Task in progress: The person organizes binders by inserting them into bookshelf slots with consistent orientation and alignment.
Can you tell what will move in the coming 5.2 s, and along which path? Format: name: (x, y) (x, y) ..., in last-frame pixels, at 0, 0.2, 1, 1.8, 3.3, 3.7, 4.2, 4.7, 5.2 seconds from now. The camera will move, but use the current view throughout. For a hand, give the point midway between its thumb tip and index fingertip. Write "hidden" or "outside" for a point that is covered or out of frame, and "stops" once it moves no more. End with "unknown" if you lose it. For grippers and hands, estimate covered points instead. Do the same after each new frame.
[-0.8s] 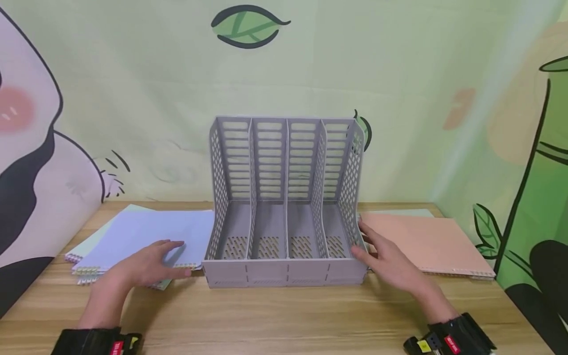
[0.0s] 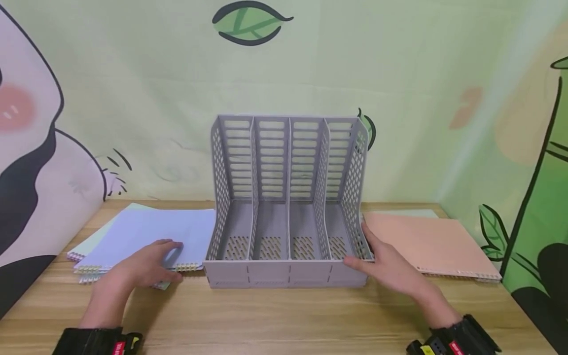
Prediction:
light blue binder: (153, 235) (153, 235) (152, 235) (153, 233) (146, 222) (146, 220) (150, 217) (165, 214) (170, 211)
left hand: (188, 255) (189, 255) (186, 254) (184, 256) (174, 234) (171, 232) (169, 228) stops

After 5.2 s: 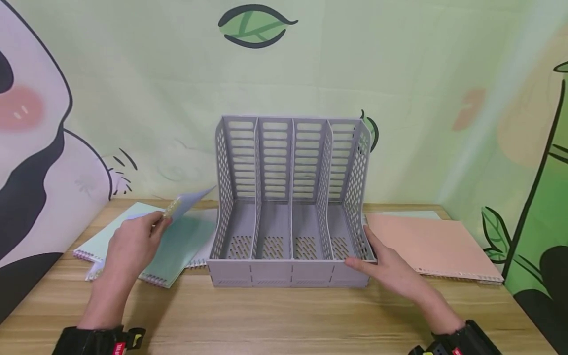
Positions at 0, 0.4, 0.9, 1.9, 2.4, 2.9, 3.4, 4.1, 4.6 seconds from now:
light blue binder: (175, 210) (176, 206) (176, 200) (169, 195) (170, 194) (168, 193) (168, 192) (164, 191) (162, 191)
left hand: (173, 223) (175, 218) (175, 212) (167, 202) (168, 199) (167, 198) (167, 197) (164, 194) (158, 198)

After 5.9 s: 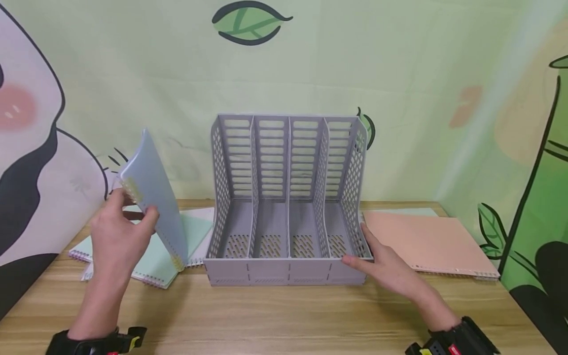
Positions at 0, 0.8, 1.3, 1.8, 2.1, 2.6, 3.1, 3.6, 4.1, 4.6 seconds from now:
light blue binder: (154, 192) (159, 192) (158, 192) (160, 192) (159, 192) (161, 194) (157, 190) (156, 184) stops

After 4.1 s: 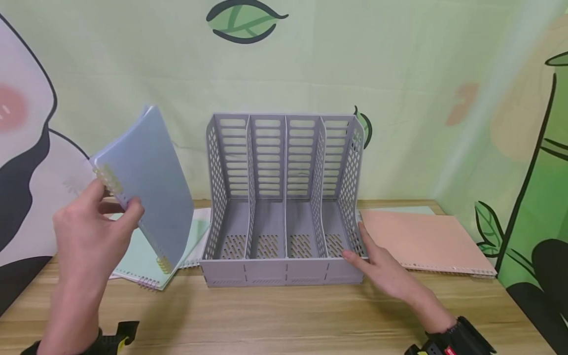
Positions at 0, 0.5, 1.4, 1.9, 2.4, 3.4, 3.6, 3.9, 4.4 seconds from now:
light blue binder: (149, 183) (149, 181) (146, 173) (148, 170) (147, 166) (153, 166) (156, 165) (168, 168) (186, 164)
left hand: (141, 190) (139, 191) (136, 190) (137, 190) (139, 194) (140, 202) (145, 201) (156, 204) (172, 204)

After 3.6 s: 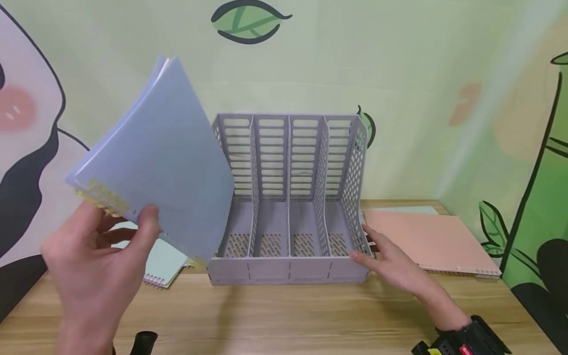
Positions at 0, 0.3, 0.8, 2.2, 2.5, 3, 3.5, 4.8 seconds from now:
light blue binder: (162, 165) (174, 167) (191, 164) (232, 157) (239, 157) (252, 160) (247, 160) (259, 173)
left hand: (151, 199) (162, 202) (178, 202) (223, 176) (232, 173) (240, 175) (240, 173) (250, 171)

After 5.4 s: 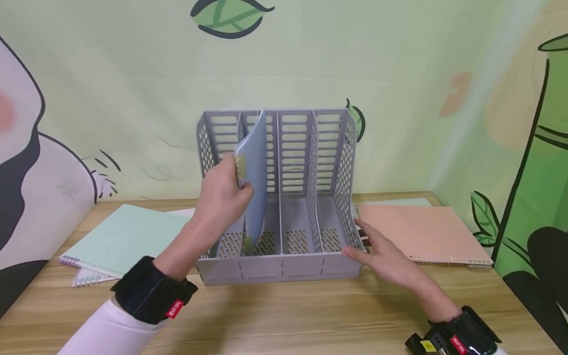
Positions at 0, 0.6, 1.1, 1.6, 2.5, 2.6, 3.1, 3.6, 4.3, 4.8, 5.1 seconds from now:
light blue binder: (254, 178) (253, 182) (258, 182) (263, 182) (268, 183) stops
left hand: (244, 177) (244, 181) (249, 183) (258, 185) (270, 191) (270, 191) (262, 195) (254, 198) (231, 199) (218, 197) (213, 200)

